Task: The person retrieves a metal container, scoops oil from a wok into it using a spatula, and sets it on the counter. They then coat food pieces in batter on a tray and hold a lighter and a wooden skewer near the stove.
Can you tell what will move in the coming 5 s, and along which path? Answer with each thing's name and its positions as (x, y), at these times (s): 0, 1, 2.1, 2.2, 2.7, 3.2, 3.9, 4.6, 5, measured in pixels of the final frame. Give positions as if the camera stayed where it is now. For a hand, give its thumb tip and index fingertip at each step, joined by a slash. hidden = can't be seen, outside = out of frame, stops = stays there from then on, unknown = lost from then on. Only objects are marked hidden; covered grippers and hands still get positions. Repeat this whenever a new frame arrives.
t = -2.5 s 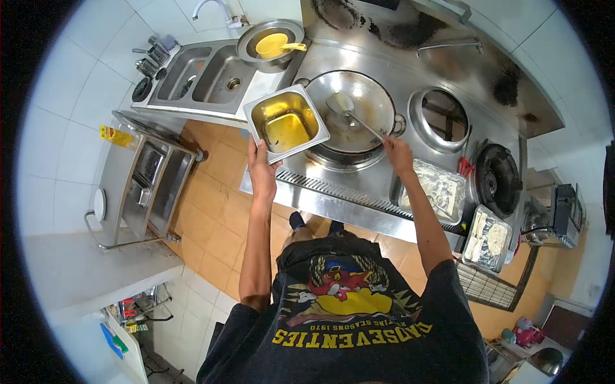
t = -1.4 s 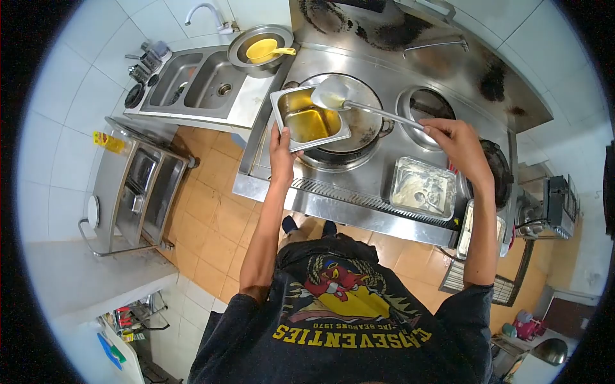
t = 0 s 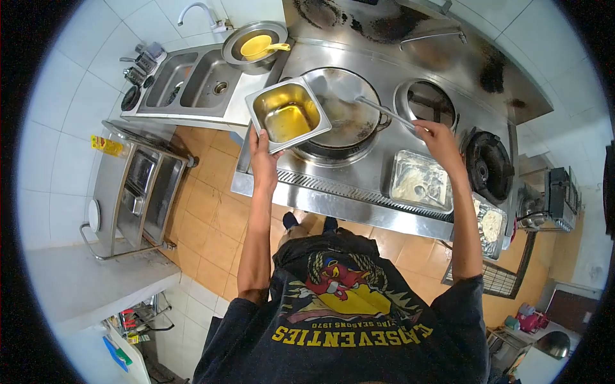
square metal oil container: (287, 115) (264, 124) (299, 116) (298, 116) (282, 118) (282, 118) (263, 130) (254, 142) (258, 139)
long metal spatula: (373, 105) (342, 110) (348, 102) (341, 105) (325, 97) (323, 103) (372, 123) (370, 110) (367, 113)
left hand: (262, 132)/(260, 123) (240, 145)/(237, 134) (275, 129)/(271, 119) (274, 129)/(271, 119) (257, 134)/(254, 126) (257, 135)/(253, 127) (240, 151)/(236, 143) (233, 164)/(231, 155) (235, 161)/(235, 153)
right hand: (418, 129)/(417, 123) (373, 131)/(373, 129) (417, 123)/(413, 119) (406, 126)/(405, 118) (400, 133)/(388, 114) (398, 144)/(385, 126) (402, 130)/(402, 130) (400, 124)/(402, 122) (395, 127)/(396, 131)

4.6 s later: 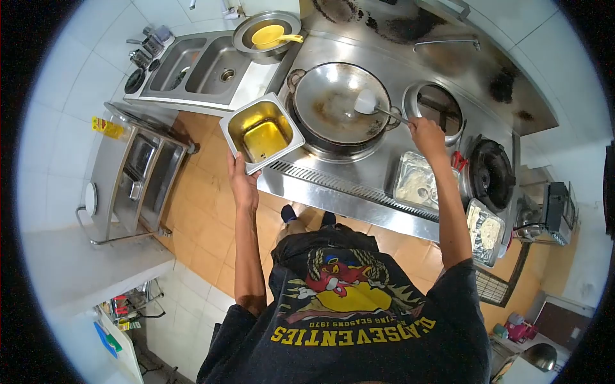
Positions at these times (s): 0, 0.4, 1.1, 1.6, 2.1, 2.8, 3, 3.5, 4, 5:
square metal oil container: (262, 132) (267, 129) (274, 128) (280, 126) (287, 123) (284, 119) (280, 119) (265, 133) (260, 135) (259, 141)
long metal spatula: (381, 109) (378, 111) (391, 99) (388, 95) (336, 127) (347, 112) (370, 98) (381, 107) (355, 106) (375, 109)
left hand: (240, 154)/(237, 144) (242, 151)/(241, 142) (251, 148)/(249, 138) (256, 145)/(252, 135) (270, 138)/(260, 128) (266, 134)/(256, 124) (259, 137)/(252, 128) (246, 153)/(240, 143) (241, 157)/(235, 148) (239, 163)/(234, 153)
right hand: (411, 126)/(413, 124) (405, 128)/(406, 132) (421, 126)/(421, 120) (432, 130)/(430, 124) (393, 145)/(390, 136) (414, 141)/(410, 132) (431, 134)/(428, 126) (412, 127)/(413, 124) (381, 119)/(382, 121) (402, 126)/(403, 123)

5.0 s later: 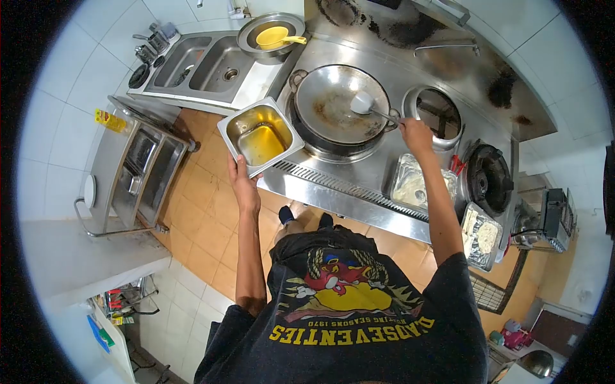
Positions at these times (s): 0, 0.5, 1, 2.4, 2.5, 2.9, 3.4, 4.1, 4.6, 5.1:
square metal oil container: (260, 136) (260, 137) (257, 141) (227, 169) (224, 169) (231, 175) (264, 190) (371, 224) (414, 226) (435, 192)
long metal spatula: (375, 110) (378, 123) (375, 114) (341, 128) stops
left hand: (240, 157)/(235, 148) (240, 158)/(235, 148) (236, 163)/(232, 153) (205, 188)/(207, 176) (203, 188)/(206, 176) (209, 191)/(212, 179) (236, 203)/(239, 186) (334, 227)/(330, 206) (376, 224)/(371, 204) (298, 219)/(297, 195)
right hand: (401, 127)/(402, 124) (406, 127)/(410, 126) (404, 129)/(404, 123) (334, 164)/(346, 147) (335, 165)/(347, 149) (330, 184)/(333, 175) (303, 220)/(301, 212) (398, 247)/(391, 242) (430, 252)/(426, 245) (444, 225)/(442, 223)

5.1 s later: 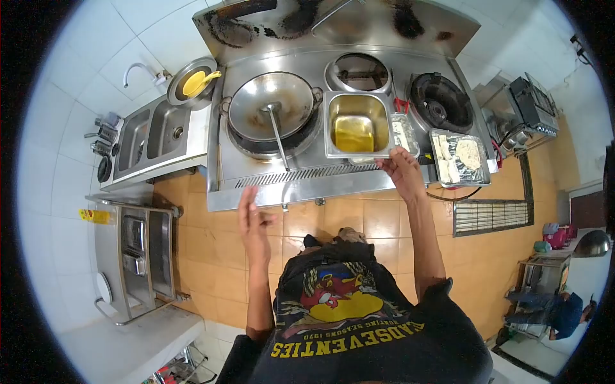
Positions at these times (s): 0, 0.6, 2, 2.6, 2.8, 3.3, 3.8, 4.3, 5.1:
square metal oil container: (358, 124) (349, 69) (313, 55) (310, 58) (312, 56) stops
left hand: (252, 205)/(247, 189) (222, 252)/(218, 249) (271, 122)/(267, 119) (269, 127)/(263, 124) (271, 135)/(263, 131) (272, 140)/(263, 136) (271, 141)/(263, 137) (267, 153)/(259, 149) (267, 179)/(264, 169)
right hand: (395, 151)/(392, 151) (379, 89)/(379, 91) (331, 66)/(332, 65) (326, 67)/(328, 67) (327, 68)/(329, 67) (329, 65)/(329, 65) (334, 66)/(334, 65) (328, 65)/(328, 64) (365, 123)/(358, 121)

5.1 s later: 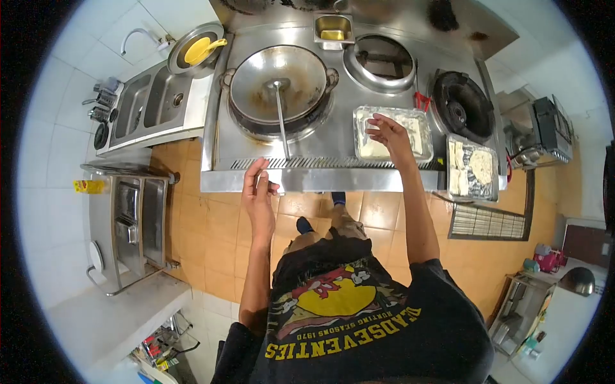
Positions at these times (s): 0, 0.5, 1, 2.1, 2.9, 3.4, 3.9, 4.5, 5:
small red lighter: (423, 98) (423, 98) (423, 98) (423, 98) (423, 98) (423, 98) (423, 98) (426, 87) (429, 77)
left hand: (264, 175)/(261, 161) (269, 202)/(267, 186) (286, 239)/(284, 226) (332, 211)/(329, 197) (364, 161)/(360, 154) (355, 146)/(352, 139) (367, 147)/(359, 142) stops
right hand: (382, 121)/(374, 116) (382, 182)/(377, 173) (376, 224)/(370, 216) (425, 187)/(421, 181) (433, 143)/(432, 142) (435, 127)/(433, 121) (423, 96)/(421, 97) (417, 93)/(421, 92) (423, 77)/(430, 75)

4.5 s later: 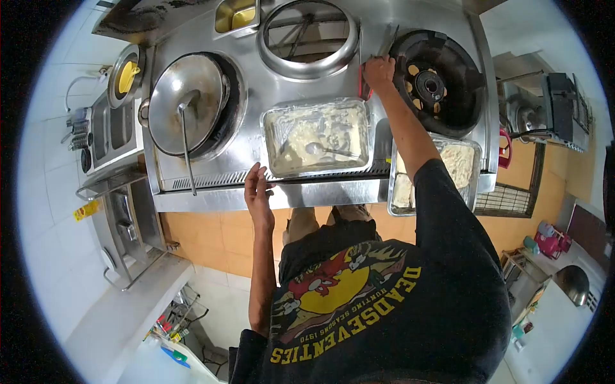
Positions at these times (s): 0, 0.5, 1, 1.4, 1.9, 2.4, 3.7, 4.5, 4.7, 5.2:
metal batter tray with spoon: (317, 138) (317, 138) (317, 138) (319, 138) (312, 140) (313, 136) (448, 87) (444, 82) stops
small red lighter: (370, 60) (374, 47) (387, 107) (373, 121) (370, 122) (386, 125) (497, 102) (489, 94) (486, 93) (483, 92)
left hand: (262, 176)/(258, 166) (259, 176)/(257, 167) (255, 165)/(253, 154) (261, 154)/(265, 148) (259, 157)/(259, 150) (246, 155)/(248, 146) (399, 77)/(393, 73) (401, 74)/(395, 69) (401, 77)/(394, 71) (401, 80)/(392, 73)
right hand: (365, 67)/(373, 64) (365, 48)/(380, 42) (381, 111)/(386, 108) (366, 123)/(372, 130) (362, 123)/(368, 127) (378, 125)/(379, 131) (490, 98)/(486, 104) (482, 92)/(480, 97) (479, 89)/(479, 95) (475, 90)/(475, 97)

